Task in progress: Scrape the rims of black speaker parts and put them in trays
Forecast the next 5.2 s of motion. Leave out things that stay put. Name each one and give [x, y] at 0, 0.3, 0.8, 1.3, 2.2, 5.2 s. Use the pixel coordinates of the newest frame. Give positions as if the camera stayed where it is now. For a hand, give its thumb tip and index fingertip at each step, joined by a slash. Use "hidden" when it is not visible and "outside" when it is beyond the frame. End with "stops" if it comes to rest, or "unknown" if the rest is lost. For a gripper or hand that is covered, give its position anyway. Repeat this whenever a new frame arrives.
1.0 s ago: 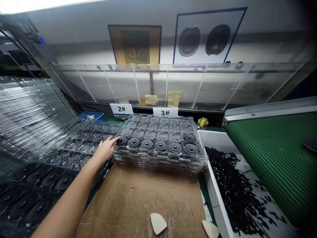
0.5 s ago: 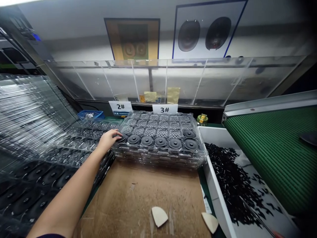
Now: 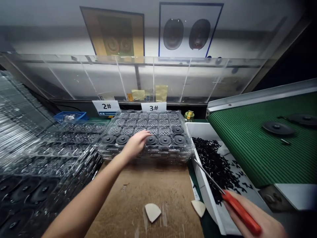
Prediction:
red-handled screwdriver: hidden [202, 164] [204, 163] [187, 160] [152, 154] hidden
black round speaker part: [277, 128] [277, 128] [277, 128] [277, 128] [277, 128] outside
left hand: [147, 138]/[150, 135] [183, 148]/[182, 136] [184, 151]/[183, 137] unknown

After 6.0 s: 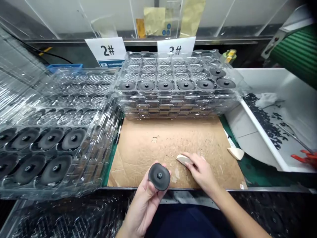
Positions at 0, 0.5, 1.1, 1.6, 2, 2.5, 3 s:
white wedge-shaped scraping pad: [184, 159] [171, 166] [202, 174] [188, 167] [189, 169] [192, 187] [195, 194]
black round speaker part: [159, 177] [179, 166] [202, 193] [191, 183] [183, 176] [188, 178] [186, 180]
left hand: [153, 180]/[156, 163] [177, 182]/[174, 162] [193, 199]/[188, 170] unknown
right hand: [187, 163]/[181, 155] [189, 191]/[178, 176] [220, 207]/[202, 190] [202, 177]/[189, 169] [194, 174]/[188, 164] [196, 195]/[182, 182] [215, 205]/[191, 199]

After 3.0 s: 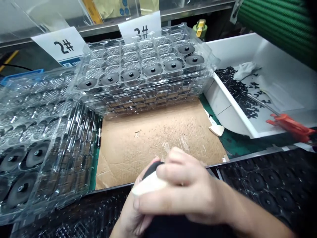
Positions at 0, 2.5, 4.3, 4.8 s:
white wedge-shaped scraping pad: [148, 186] [157, 163] [125, 185] [159, 179]
black round speaker part: [153, 171] [153, 180] hidden [145, 181]
left hand: [151, 179]/[158, 159] [142, 180]/[147, 158] unknown
right hand: [165, 193]/[143, 192] [174, 182]/[156, 170] [154, 212]/[132, 195] [172, 184]/[152, 172]

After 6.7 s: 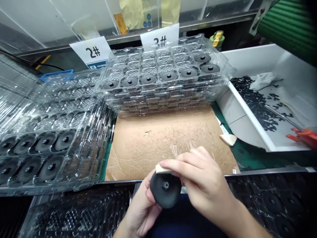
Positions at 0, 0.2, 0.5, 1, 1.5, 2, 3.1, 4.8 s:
white wedge-shaped scraping pad: [163, 169] [141, 177] [134, 184] [187, 152] [144, 171] [150, 161] [168, 162] [170, 159]
black round speaker part: [165, 187] [156, 199] [156, 199] [151, 178] [157, 189] [156, 180] [155, 178] [168, 191]
left hand: [156, 189]/[165, 165] [153, 187]/[162, 174] [151, 189]/[158, 181] [134, 186]/[150, 159] [150, 186]/[157, 159] [152, 186]/[156, 159] [139, 179]/[150, 160] [151, 197]/[170, 169]
right hand: [172, 175]/[154, 171] [162, 181]/[144, 180] [161, 184]/[141, 186] [189, 154]/[184, 145] [174, 178]/[161, 165] [166, 175]/[151, 162] [176, 165]/[165, 159] [186, 163]/[174, 156]

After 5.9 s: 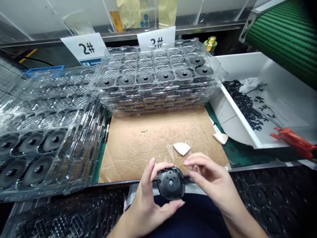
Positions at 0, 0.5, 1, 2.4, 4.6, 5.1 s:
black round speaker part: [171, 183] [166, 184] outside outside hidden hidden
left hand: [174, 201]/[151, 159] [171, 199]/[168, 169] outside [161, 218]/[166, 204] unknown
right hand: [189, 174]/[184, 168] [179, 186]/[178, 180] [154, 198]/[151, 193] [179, 188]/[175, 180] [210, 152]/[209, 142] outside

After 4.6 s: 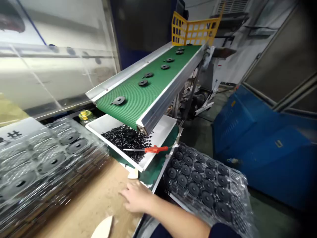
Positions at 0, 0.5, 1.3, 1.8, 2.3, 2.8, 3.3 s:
black round speaker part: [119, 100] [118, 102] outside outside [149, 182] [147, 179] [147, 179]
right hand: [126, 206]/[122, 195] [109, 108]/[110, 92] outside outside [150, 189]/[141, 178] [146, 179]/[137, 178] [116, 136]/[120, 133]

